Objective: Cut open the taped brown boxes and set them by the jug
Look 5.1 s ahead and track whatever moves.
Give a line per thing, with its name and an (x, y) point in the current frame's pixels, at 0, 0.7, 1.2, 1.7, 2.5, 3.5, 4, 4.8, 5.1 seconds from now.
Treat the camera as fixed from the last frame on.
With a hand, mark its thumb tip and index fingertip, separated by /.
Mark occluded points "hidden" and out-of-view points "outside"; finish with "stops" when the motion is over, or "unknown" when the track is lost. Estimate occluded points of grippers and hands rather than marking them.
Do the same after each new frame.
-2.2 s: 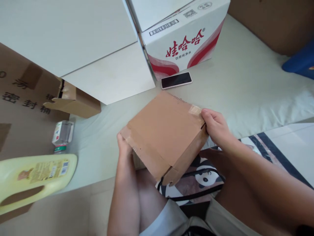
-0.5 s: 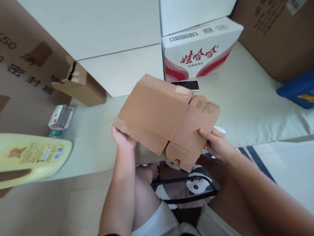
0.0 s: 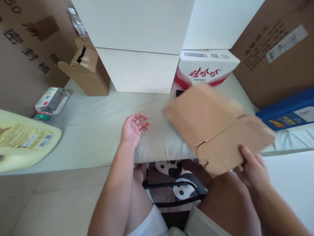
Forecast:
brown cardboard box: (216, 128) (235, 53) hidden hidden hidden hidden hidden hidden hidden
brown cardboard box with tape: (88, 72) (88, 72) (88, 72) (97, 97) (155, 136) (170, 125) (156, 124) (163, 129) (161, 130)
white utility knife: (209, 135) (209, 135) (209, 135) (209, 135) (209, 135) (209, 135) (209, 135) (209, 135) (198, 128)
left hand: (135, 114)/(141, 116) (131, 111)/(134, 118) (111, 118)/(114, 123) (70, 136)/(76, 138) (101, 128)/(116, 129) (133, 121)/(134, 128) (123, 116)/(128, 114) (145, 118)/(142, 107) (146, 118)/(143, 108)
right hand: (236, 146)/(240, 154) (216, 94)/(219, 93) (99, 93)/(92, 88) (107, 102)/(105, 97) (191, 141)/(179, 143) (189, 126)/(193, 111) (190, 126)/(183, 122) (184, 140)/(174, 128) (191, 128)/(190, 123)

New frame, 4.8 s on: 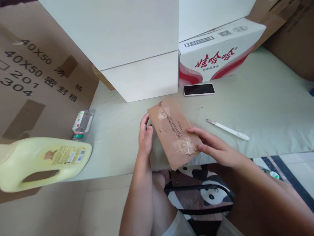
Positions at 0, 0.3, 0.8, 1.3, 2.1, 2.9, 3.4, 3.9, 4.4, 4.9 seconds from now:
white utility knife: (228, 130) (217, 125) (207, 137) (207, 142) (230, 146) (232, 148) (241, 143) (223, 141) (206, 142) (203, 141)
right hand: (196, 147)/(185, 132) (207, 128)/(206, 121) (201, 132)/(198, 120) (202, 133)/(199, 130) (200, 137)/(205, 138) (199, 140)/(205, 141) (213, 129)/(216, 130) (200, 130)/(201, 131) (201, 138)/(199, 132) (203, 138)/(199, 132)

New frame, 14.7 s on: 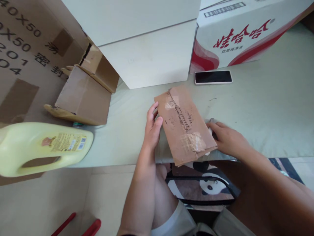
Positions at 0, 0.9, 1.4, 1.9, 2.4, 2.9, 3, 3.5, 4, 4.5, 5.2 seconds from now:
brown cardboard box with tape: (184, 125) (185, 125) (171, 124) (181, 111) (182, 110) (187, 110) stops
white utility knife: (210, 132) (210, 129) (201, 144) stops
left hand: (160, 117)/(157, 103) (160, 117)/(157, 103) (144, 111)/(144, 102) (156, 113)/(156, 107) (156, 111)/(162, 109) (160, 117)/(163, 113) (163, 118)/(165, 115) (163, 117)/(163, 115) (162, 119)/(164, 113) (164, 119)/(165, 114) (160, 124)/(164, 114)
right hand: (209, 135)/(204, 128) (212, 132)/(204, 128) (203, 138)/(198, 140) (203, 138)/(200, 117) (206, 128)/(212, 115) (213, 126)/(214, 120) (210, 127)/(208, 121) (205, 130)/(204, 121) (207, 128)/(203, 122) (206, 128)/(204, 128) (206, 130)/(203, 130)

